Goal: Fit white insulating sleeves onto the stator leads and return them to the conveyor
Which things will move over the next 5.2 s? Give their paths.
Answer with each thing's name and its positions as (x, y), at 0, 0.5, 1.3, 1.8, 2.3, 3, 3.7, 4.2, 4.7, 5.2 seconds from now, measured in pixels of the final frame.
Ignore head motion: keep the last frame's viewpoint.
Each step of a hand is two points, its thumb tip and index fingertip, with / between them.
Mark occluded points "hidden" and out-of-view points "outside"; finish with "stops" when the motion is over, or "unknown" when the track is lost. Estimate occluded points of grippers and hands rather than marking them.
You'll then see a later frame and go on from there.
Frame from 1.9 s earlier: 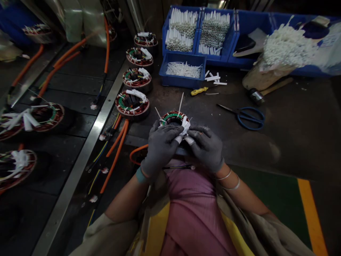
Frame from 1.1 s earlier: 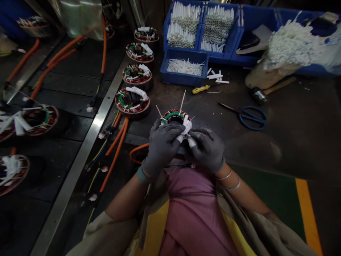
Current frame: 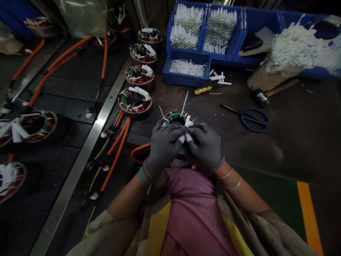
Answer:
white cable tie: hidden hidden hidden hidden (290, 67) (190, 144) (187, 139) (186, 139) (196, 149) (180, 123)
left hand: (182, 135)/(187, 131) (182, 138)/(183, 134) (179, 137)/(183, 137) (178, 138)/(176, 134) (181, 135)/(179, 129) (180, 137)/(183, 124) (180, 137)/(179, 112) (182, 137)/(181, 116) (178, 136)/(182, 116) (179, 134)/(178, 111)
right hand: (188, 135)/(186, 134) (183, 124)/(181, 125) (176, 129)/(175, 129) (291, 75)/(302, 62) outside (209, 162)/(200, 153) (198, 144)/(192, 139) (191, 153)/(183, 149) (189, 148)/(182, 143) (187, 140)/(183, 137)

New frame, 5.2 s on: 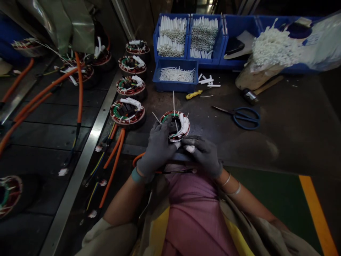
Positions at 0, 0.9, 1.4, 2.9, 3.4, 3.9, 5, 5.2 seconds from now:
copper-wound stator with orange cable and tied white sleeves: (175, 126) (176, 127) (176, 127) (178, 132) (177, 132) (176, 134) (178, 132) (175, 133)
white cable tie: (177, 129) hidden hidden (175, 131) (154, 121) (153, 120) (158, 118) (155, 117)
left hand: (177, 140)/(174, 117) (177, 137)/(182, 131) (177, 137)/(182, 131) (181, 146)/(176, 141) (192, 140)/(187, 133) (191, 141)/(186, 135) (183, 137)/(181, 141) (179, 137)/(180, 139)
right hand: (186, 145)/(181, 142) (182, 141)/(183, 140) (183, 140)/(183, 139) (216, 109)/(212, 110) (197, 131)/(193, 130) (191, 134)/(188, 132) (252, 111)/(250, 112) (254, 113)/(250, 107)

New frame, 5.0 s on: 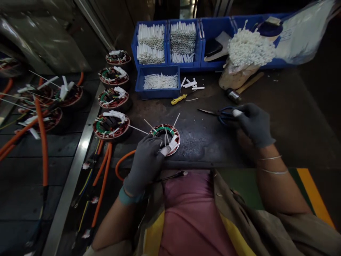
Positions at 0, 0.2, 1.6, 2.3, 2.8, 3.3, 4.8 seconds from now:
blue-handled scissors: (223, 116) (220, 116) (197, 117) (199, 148) (194, 142) (199, 131) hidden
white cable tie: (140, 130) (136, 130) (138, 134) (132, 127) hidden hidden hidden
left hand: (167, 146)/(167, 150) (163, 146)/(165, 149) (168, 136)/(170, 135) (160, 140)/(162, 136) (155, 124)/(157, 121) (161, 114)/(167, 104) (142, 87)/(143, 81)
right hand: (233, 112)/(232, 112) (236, 113)/(233, 107) (185, 134)/(187, 126) (197, 153)/(204, 146) (195, 147)/(197, 141) (193, 137)/(201, 131) unknown

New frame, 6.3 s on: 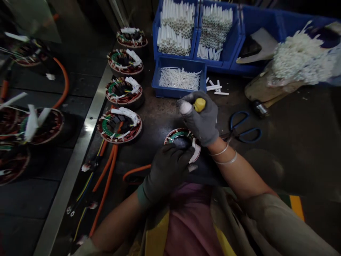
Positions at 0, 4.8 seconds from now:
copper-wound stator with orange cable and tied white sleeves: (182, 146) (155, 123)
left hand: (194, 164)/(194, 153) (134, 176)/(152, 179)

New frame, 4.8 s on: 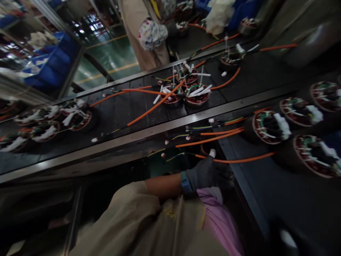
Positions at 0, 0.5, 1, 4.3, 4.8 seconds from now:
copper-wound stator with orange cable and loose white sleeves: hidden hidden hidden (228, 57) (206, 63)
left hand: (214, 151)/(229, 170) (242, 157)/(251, 168) (296, 149)/(278, 156) (246, 73)/(225, 73) (221, 75)/(210, 72)

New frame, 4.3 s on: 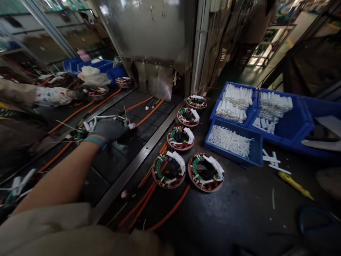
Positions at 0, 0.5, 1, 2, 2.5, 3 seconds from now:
copper-wound stator with orange cable and loose white sleeves: hidden hidden hidden hidden (136, 141) (209, 220)
copper-wound stator with orange cable and loose white sleeves: (104, 129) (78, 148) (72, 168) stops
left hand: (137, 126)/(122, 131) (114, 140)/(104, 142) (136, 147)/(130, 143) (181, 162)/(182, 160) unknown

